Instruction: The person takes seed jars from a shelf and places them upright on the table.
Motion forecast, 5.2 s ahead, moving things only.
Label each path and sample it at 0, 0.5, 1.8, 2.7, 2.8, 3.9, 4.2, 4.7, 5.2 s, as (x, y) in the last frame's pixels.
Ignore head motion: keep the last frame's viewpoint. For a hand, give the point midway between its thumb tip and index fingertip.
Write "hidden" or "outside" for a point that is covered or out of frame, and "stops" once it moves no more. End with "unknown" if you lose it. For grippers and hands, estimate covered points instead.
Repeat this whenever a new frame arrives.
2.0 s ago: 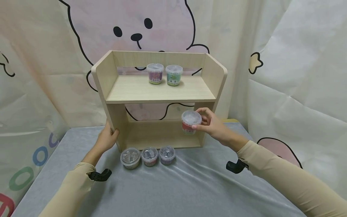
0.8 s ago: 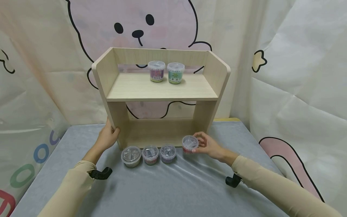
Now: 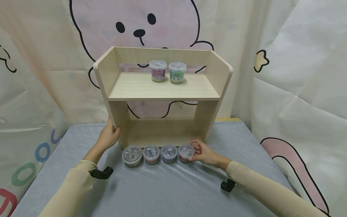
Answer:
right hand: (191, 153) (192, 151) (189, 121) (177, 83) (174, 80) (164, 65) (163, 63) (160, 64) (158, 66)

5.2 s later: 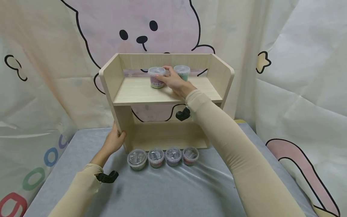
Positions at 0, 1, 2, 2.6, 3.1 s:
clear seed jar with purple label: (157, 78) (159, 78) (161, 82) (168, 86) (174, 91)
right hand: (160, 70) (162, 70) (165, 74) (172, 78) (179, 84)

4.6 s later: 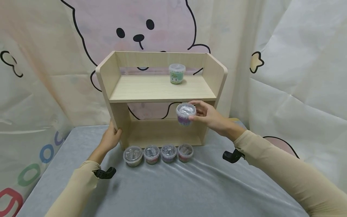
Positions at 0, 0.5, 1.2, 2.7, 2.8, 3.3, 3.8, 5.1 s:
clear seed jar with purple label: (185, 114) (191, 120) (196, 127) (200, 150) stops
right hand: (192, 111) (197, 117) (202, 126) (208, 149) (208, 149) (210, 143) (211, 135) (198, 109)

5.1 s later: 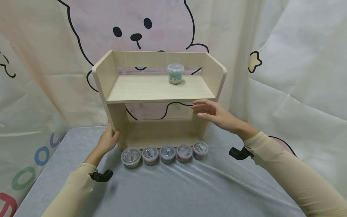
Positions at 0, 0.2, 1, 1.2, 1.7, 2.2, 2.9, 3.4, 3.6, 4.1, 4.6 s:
clear seed jar with green label: (175, 74) (175, 74) (175, 74) (175, 74) (175, 74) (175, 73) (176, 74) (175, 75) (176, 73) (179, 76) (182, 81)
right hand: (198, 109) (196, 102) (190, 81) (188, 78) (184, 68) (181, 65) (179, 67) (179, 68) (180, 68) (184, 71) (188, 76)

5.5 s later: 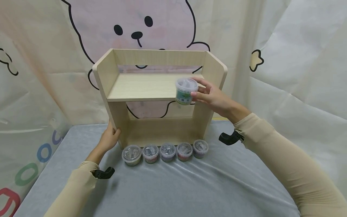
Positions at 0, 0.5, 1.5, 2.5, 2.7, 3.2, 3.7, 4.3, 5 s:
clear seed jar with green label: (186, 91) (191, 102) (201, 118) (210, 130) (211, 132) (217, 136) (218, 143) (217, 149) (217, 149)
right hand: (191, 86) (197, 98) (206, 116) (217, 127) (218, 130) (224, 135) (224, 142) (223, 148) (223, 148)

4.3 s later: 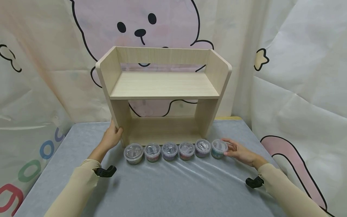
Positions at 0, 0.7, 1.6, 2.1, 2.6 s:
left hand: (121, 121) (121, 120) (121, 123) (118, 128) (115, 135)
right hand: (225, 148) (226, 148) (231, 138) (232, 134) (227, 134)

